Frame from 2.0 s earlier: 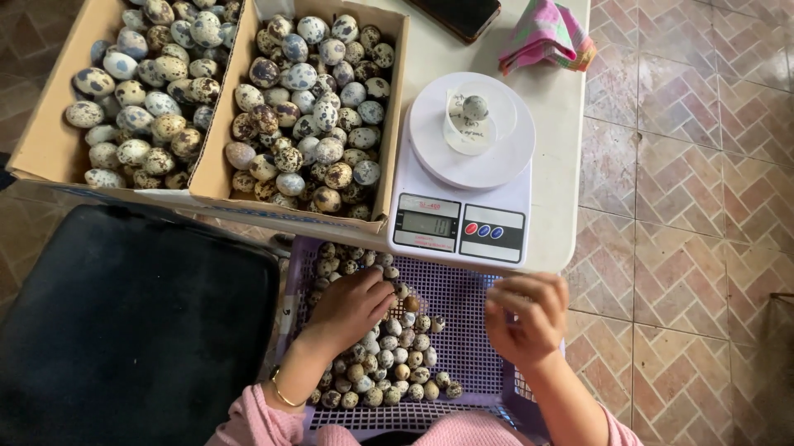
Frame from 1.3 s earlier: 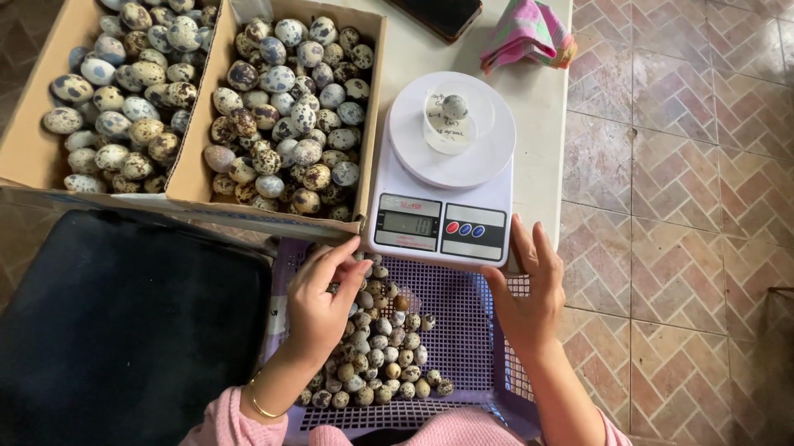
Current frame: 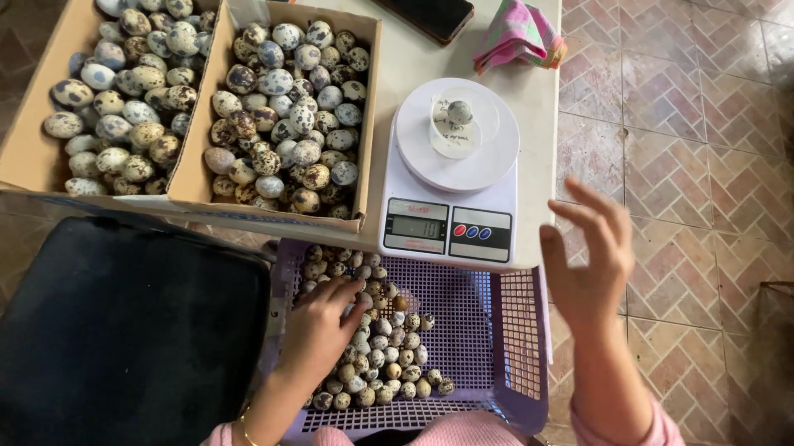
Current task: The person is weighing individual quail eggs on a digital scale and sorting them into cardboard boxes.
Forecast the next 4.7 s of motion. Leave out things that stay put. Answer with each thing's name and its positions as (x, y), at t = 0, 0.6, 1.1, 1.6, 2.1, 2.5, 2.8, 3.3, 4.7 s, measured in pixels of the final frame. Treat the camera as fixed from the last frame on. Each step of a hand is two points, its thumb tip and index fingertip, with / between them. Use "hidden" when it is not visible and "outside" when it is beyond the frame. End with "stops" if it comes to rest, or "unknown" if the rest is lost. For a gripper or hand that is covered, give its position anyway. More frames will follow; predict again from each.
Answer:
pale blue quail egg: (459, 113) (459, 113) (456, 111) (457, 112) (419, 95) (394, 93) (347, 99) (324, 96) (329, 99)
left hand: (361, 305)/(359, 284) (359, 315)/(358, 305) (359, 313)/(358, 305) (353, 312)/(359, 307) (339, 322)/(359, 308) (351, 314)/(354, 300) (350, 314)/(352, 297) (353, 314)/(350, 297) (350, 304)/(347, 282)
right hand: (545, 225)/(554, 209) (452, 117)/(484, 105) (447, 120)/(477, 103) (449, 119)/(474, 109) (416, 103)/(439, 94) (392, 99)/(410, 90) (350, 103)/(361, 88) (321, 112)/(333, 74) (379, 348)/(368, 336)

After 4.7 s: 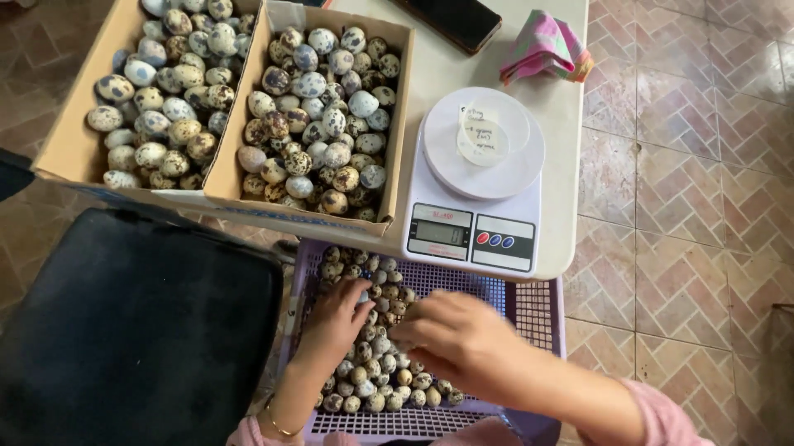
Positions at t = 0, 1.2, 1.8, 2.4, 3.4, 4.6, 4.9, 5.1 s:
cream speckled quail egg: hidden (490, 127) (492, 114) (492, 114) (492, 114) (492, 114) (483, 112) (482, 113)
left hand: (369, 304)/(367, 283) (382, 305)/(381, 288) stops
right hand: (406, 348)/(396, 336) (488, 137)/(490, 121) (559, 130)/(561, 122) (589, 181)/(587, 167) (587, 186)/(584, 173) (488, 122)/(508, 102) (480, 130)/(507, 93) (483, 132)/(506, 96)

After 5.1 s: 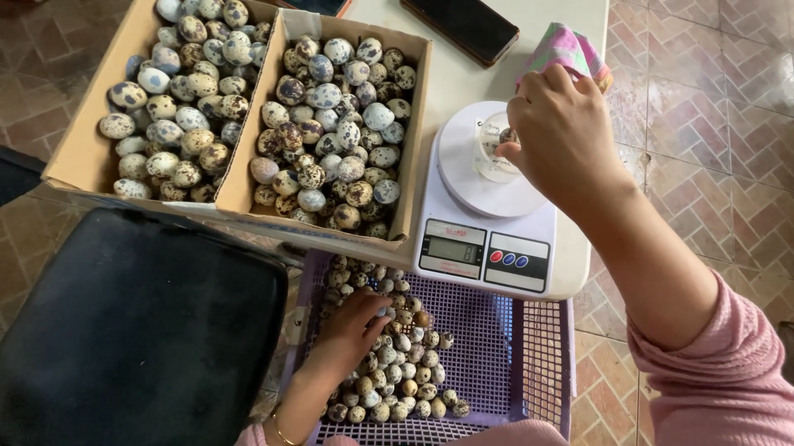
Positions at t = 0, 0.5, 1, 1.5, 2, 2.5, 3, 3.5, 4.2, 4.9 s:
cream speckled quail egg: (509, 139) (393, 118) (188, 72) hidden hidden hidden hidden hidden hidden hidden
blue-gray speckled quail egg: (383, 311) (383, 315) (384, 312) (378, 314) (393, 336) (419, 360) (509, 135) (497, 146) (493, 137) (493, 137)
left hand: (386, 321)/(389, 304) (387, 321)/(389, 306) (383, 319)/(389, 300) (384, 324)/(382, 297) (404, 360)/(398, 304) (390, 340)/(400, 308) (386, 329)/(385, 317) (381, 325)/(382, 315) (362, 315)/(359, 301) (353, 317)/(364, 299)
right hand: (499, 148)/(525, 113) (425, 105)/(446, 95) (222, 78)/(216, 52) (239, 86)/(214, 64) (413, 355)/(387, 328) (422, 372)/(415, 346) (505, 150)/(517, 131) (495, 163)/(504, 141) (521, 340)/(514, 338) (429, 329)/(428, 320)

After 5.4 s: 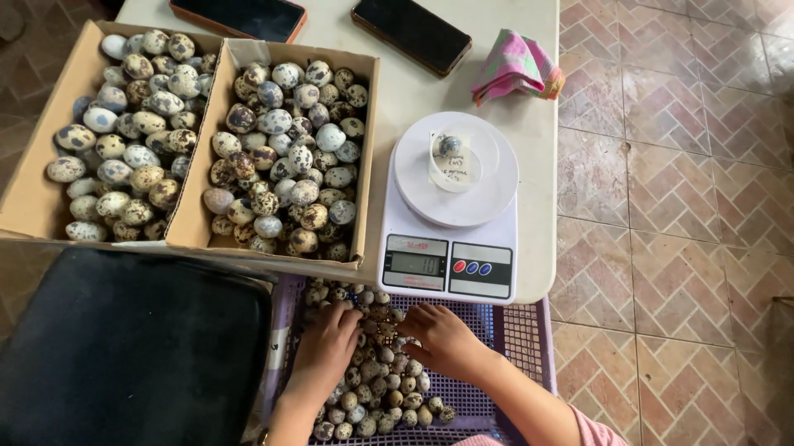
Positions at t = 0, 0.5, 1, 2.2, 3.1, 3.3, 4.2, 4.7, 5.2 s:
right hand: (404, 347)/(400, 327) (404, 346)/(399, 326) (396, 340)/(392, 313) (401, 337)/(399, 323) (405, 326)/(405, 324) (410, 330)/(405, 318) (390, 395)/(392, 385) (492, 159)/(497, 145) (436, 149)/(456, 134)

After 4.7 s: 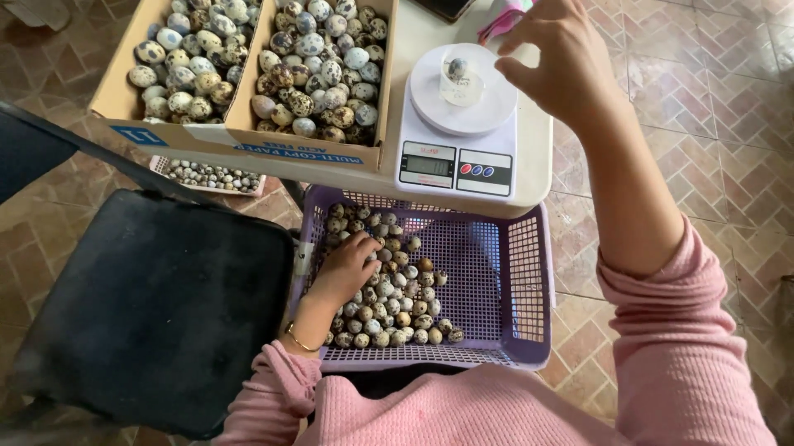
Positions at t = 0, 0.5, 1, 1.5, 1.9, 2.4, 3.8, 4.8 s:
blue-gray speckled quail egg: (457, 68) (457, 72) (455, 43) (366, 82) hidden hidden hidden (374, 95)
right hand: (504, 65)/(508, 51) (455, 75)/(473, 59) (451, 42)/(459, 34) (370, 93)/(371, 72) (358, 73)/(357, 59) (417, 267)/(405, 260) (470, 58)/(473, 44) (497, 53)/(499, 42)

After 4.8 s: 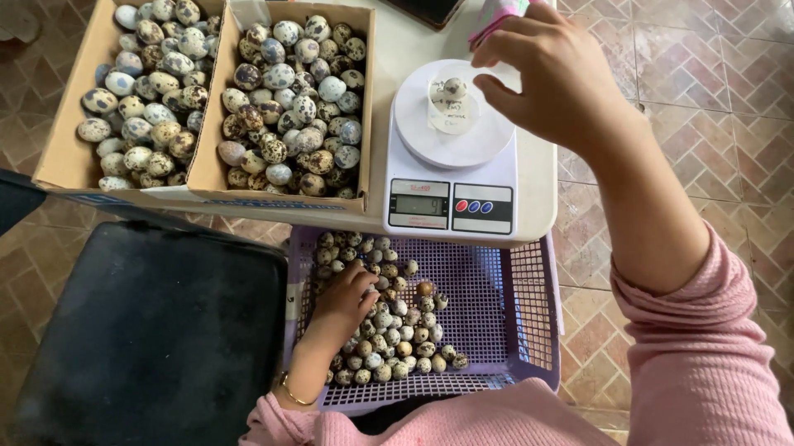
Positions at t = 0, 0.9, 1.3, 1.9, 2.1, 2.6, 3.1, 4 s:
right hand: (483, 77)/(485, 65) (498, 80)/(496, 69) (495, 84)/(489, 70) (482, 77)/(479, 74) (483, 74)/(479, 74) (478, 74)/(475, 72) (477, 76)/(477, 71) (451, 95)/(469, 80)

